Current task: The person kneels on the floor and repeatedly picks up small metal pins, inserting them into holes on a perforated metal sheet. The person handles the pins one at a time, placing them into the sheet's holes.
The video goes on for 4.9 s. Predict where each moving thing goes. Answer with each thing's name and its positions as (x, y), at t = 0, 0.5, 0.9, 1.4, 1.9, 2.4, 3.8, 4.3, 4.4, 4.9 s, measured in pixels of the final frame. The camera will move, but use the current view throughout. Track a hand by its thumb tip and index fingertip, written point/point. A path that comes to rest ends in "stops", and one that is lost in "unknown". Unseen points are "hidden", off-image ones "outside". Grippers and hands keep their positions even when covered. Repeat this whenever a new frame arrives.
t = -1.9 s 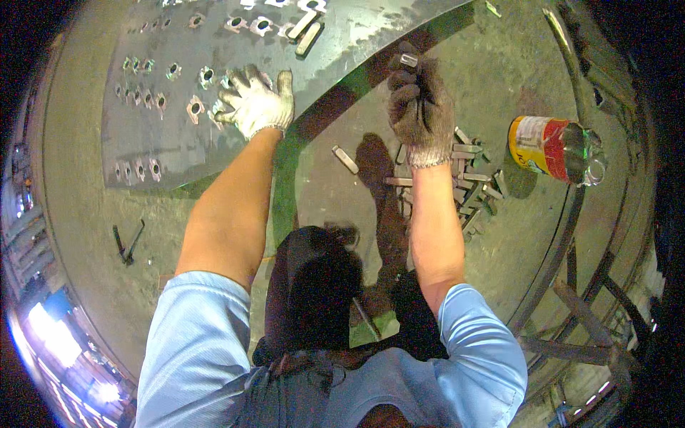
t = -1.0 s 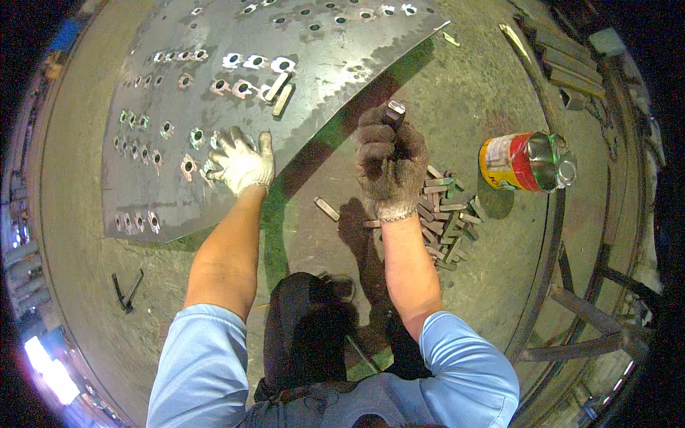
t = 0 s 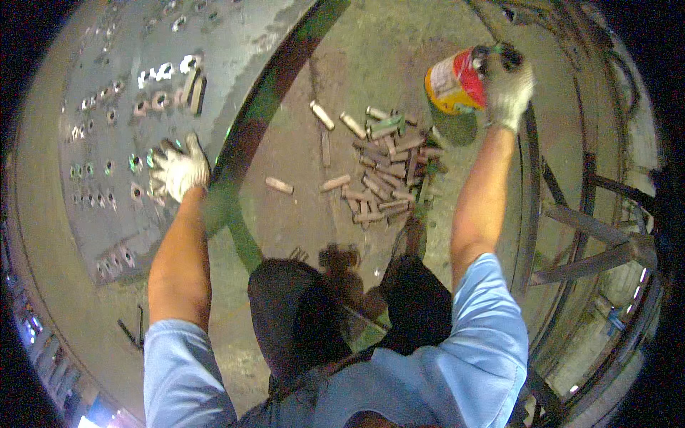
bunch of steel punches: hidden hidden (395, 179) (385, 176) (403, 159) (406, 163) (407, 165) (384, 149) (373, 147) (284, 62)
right hand: (492, 54)/(507, 50) (398, 197)/(403, 189) (376, 195)/(391, 175) (374, 195)/(388, 167) (384, 167)/(408, 139) (387, 167)/(406, 152) (393, 166)/(406, 149) (384, 169)/(374, 135) (379, 156)/(363, 133) (277, 76)/(276, 81)

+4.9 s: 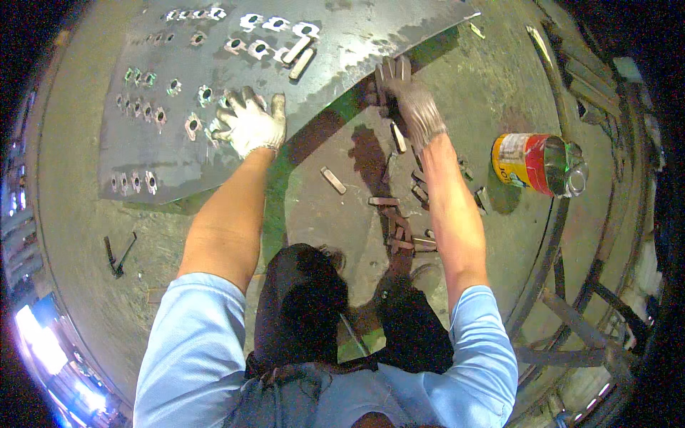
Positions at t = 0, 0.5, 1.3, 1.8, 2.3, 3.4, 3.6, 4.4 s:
bunch of steel punches: (393, 75) (364, 43) (561, 148) hidden hidden hidden hidden hidden
bunch of steel punches: hidden hidden hidden hidden (445, 169) (457, 182) (453, 183) (391, 122)
right hand: (382, 84)/(377, 89) (361, 42)/(366, 37) (557, 157)/(568, 155) (444, 207)/(458, 187) (444, 156)/(449, 169) (439, 186)/(463, 167) (434, 188)/(459, 169) (403, 115)/(388, 111)

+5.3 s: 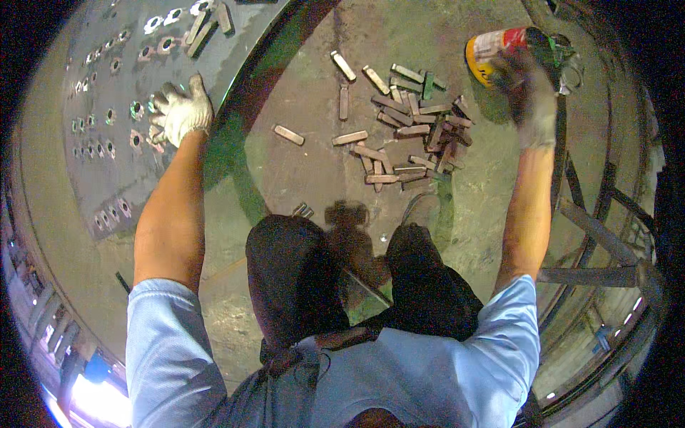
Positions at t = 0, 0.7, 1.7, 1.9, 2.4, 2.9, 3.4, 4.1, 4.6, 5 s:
bunch of steel punches: hidden hidden (398, 105) (394, 111) (392, 101) (408, 107) (411, 100) (415, 96) (418, 102) (422, 106)
right hand: (516, 59)/(507, 48) (377, 115)/(394, 92) (384, 104)/(412, 100) (378, 111)/(403, 105) (385, 113)/(402, 93) (387, 120)/(416, 75) (388, 119)/(421, 74) (440, 79)/(425, 86) (436, 82)/(410, 81) (412, 113)/(424, 77)

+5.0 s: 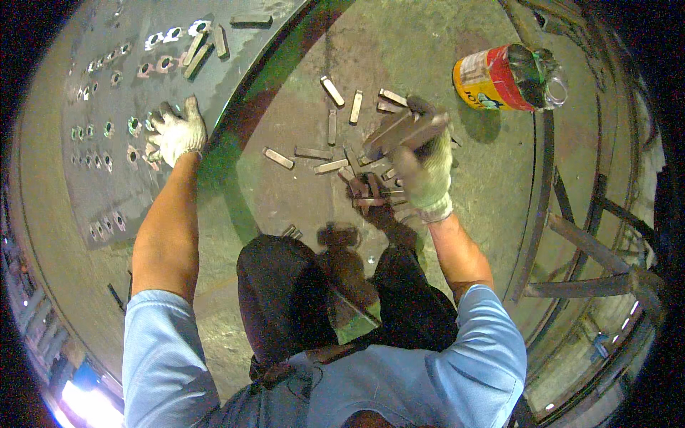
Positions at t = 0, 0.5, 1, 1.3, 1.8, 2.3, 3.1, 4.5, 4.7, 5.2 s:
bunch of steel punches: (405, 133) (400, 145) (395, 140) (402, 136) (537, 64) hidden hidden hidden hidden hidden
bunch of steel punches: hidden hidden hidden hidden hidden hidden (376, 203) (306, 175) (271, 165) (272, 158)
right hand: (394, 139)/(407, 103) (382, 164)/(408, 113) (373, 160)/(408, 106) (379, 153)/(417, 101) (534, 63)/(569, 86) (398, 160)/(408, 155) (378, 203)/(372, 197) (306, 180)/(311, 167) (273, 163)/(277, 154) (273, 162)/(277, 154)

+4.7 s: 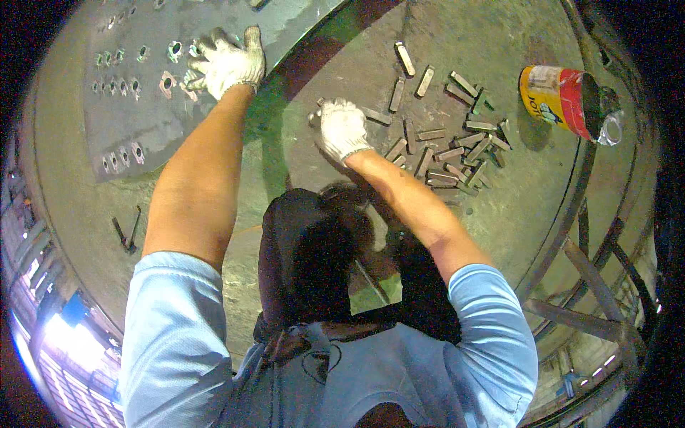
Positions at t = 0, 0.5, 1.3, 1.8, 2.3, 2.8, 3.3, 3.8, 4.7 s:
bunch of steel punches: (321, 118) (321, 110) (389, 53) (427, 61) (469, 99) (472, 116) (477, 114) (471, 124) (478, 116)
right hand: (324, 116)/(329, 108) (322, 114)/(327, 107) (380, 60)/(391, 54) (405, 80)/(449, 46) (438, 120)/(491, 82) (443, 130)/(494, 92) (445, 129)/(494, 94) (448, 130)/(497, 97) (440, 131)/(495, 93)

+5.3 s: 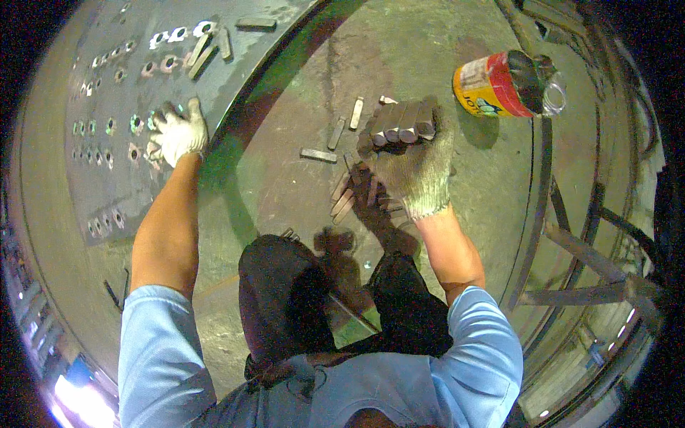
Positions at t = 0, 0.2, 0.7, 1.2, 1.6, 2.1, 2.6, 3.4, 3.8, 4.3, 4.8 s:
bunch of steel punches: (402, 126) (471, 103) hidden hidden hidden hidden hidden hidden hidden hidden hidden
bunch of steel punches: hidden hidden hidden hidden hidden hidden hidden (396, 202) (390, 184) (397, 170) (406, 165)
right hand: (432, 100)/(428, 133) (502, 87)/(488, 94) (536, 94)/(523, 82) (430, 182)/(444, 179) (423, 206)/(437, 183) (404, 199)/(416, 178) (412, 193)/(427, 178) (405, 195)/(411, 175) (387, 188)/(403, 168) (383, 181)/(408, 154) (381, 179)/(413, 143)

